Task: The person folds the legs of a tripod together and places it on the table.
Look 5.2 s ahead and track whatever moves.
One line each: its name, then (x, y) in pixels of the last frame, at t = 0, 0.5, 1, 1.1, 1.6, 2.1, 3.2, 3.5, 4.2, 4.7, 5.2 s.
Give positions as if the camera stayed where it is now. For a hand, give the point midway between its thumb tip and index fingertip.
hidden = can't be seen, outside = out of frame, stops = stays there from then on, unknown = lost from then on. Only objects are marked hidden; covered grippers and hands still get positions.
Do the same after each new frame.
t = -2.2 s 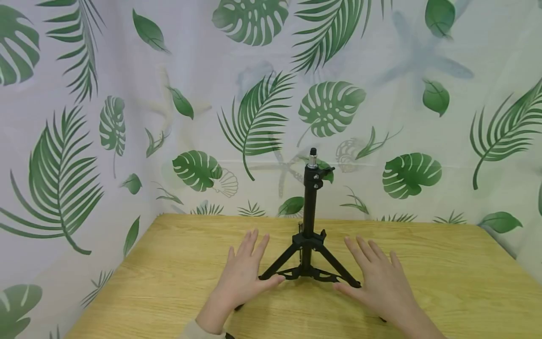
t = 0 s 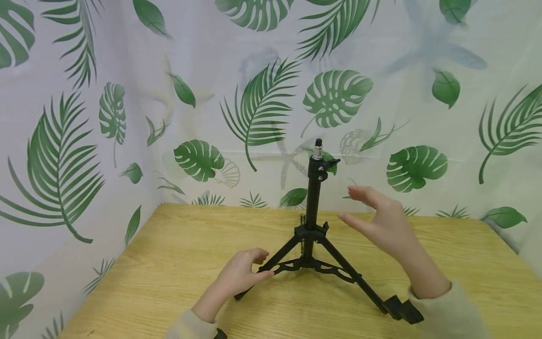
left hand: (281, 255) (280, 262) (276, 265) (275, 265) (274, 266) (275, 265) (282, 266) (282, 266) (283, 264) (286, 261) (290, 258)
right hand: (346, 200) (346, 176) (328, 155) (324, 153) (319, 153) (317, 159) (320, 171) stops

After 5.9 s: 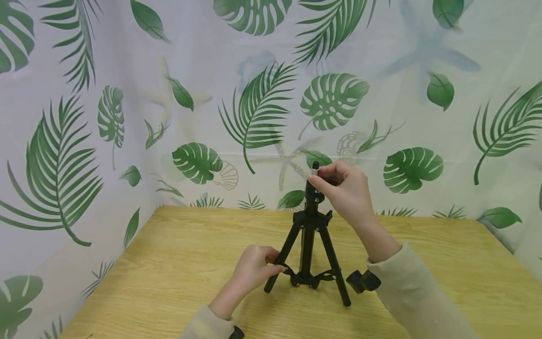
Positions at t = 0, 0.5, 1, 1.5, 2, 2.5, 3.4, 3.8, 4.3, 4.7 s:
left hand: (292, 255) (294, 255) (296, 252) (296, 251) (297, 250) (298, 250) (302, 249) stops

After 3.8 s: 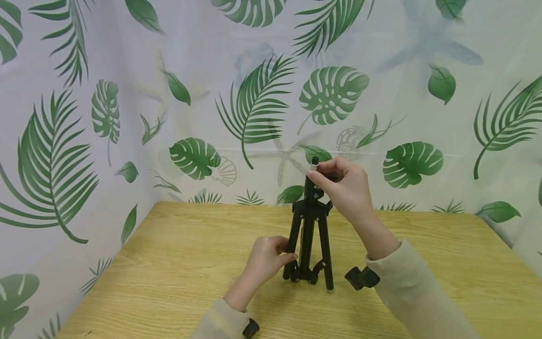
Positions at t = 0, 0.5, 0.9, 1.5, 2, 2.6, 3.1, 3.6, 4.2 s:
right hand: (317, 172) (317, 172) (317, 172) (318, 172) (317, 172) (331, 184) (336, 209) (331, 238) (327, 250)

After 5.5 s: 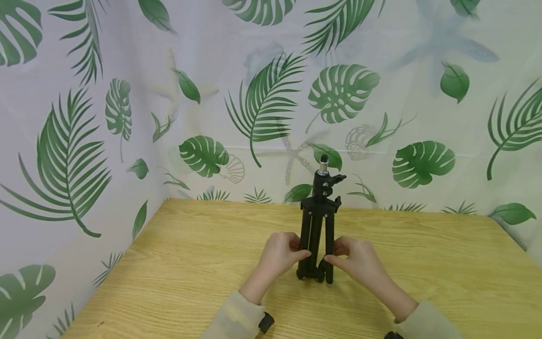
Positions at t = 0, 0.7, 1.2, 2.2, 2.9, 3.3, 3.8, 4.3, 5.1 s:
right hand: (331, 247) (328, 244) (326, 242) (334, 236) (336, 231) (334, 233) (332, 232) (333, 236) (331, 240)

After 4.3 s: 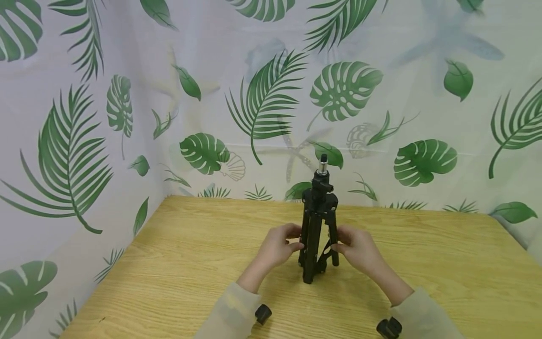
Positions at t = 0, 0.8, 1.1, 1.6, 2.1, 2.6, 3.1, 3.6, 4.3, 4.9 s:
right hand: (333, 234) (331, 238) (330, 240) (329, 240) (328, 238) (325, 237) (323, 236) (322, 236) (321, 239) (322, 256)

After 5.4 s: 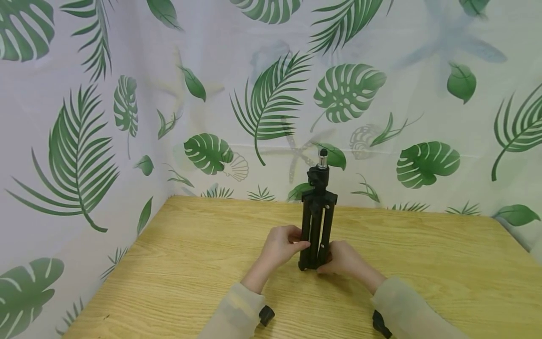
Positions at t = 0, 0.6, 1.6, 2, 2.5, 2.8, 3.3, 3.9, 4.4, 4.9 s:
black tripod stand: (318, 217) (318, 216) (312, 217) (304, 220) (307, 231) (306, 237) (307, 246) stops
left hand: (314, 234) (303, 191) (312, 160) (268, 180) (258, 212) (257, 225) (257, 237) stops
right hand: (323, 257) (324, 258) (329, 253) (350, 242) (362, 236) (362, 237) (359, 241) stops

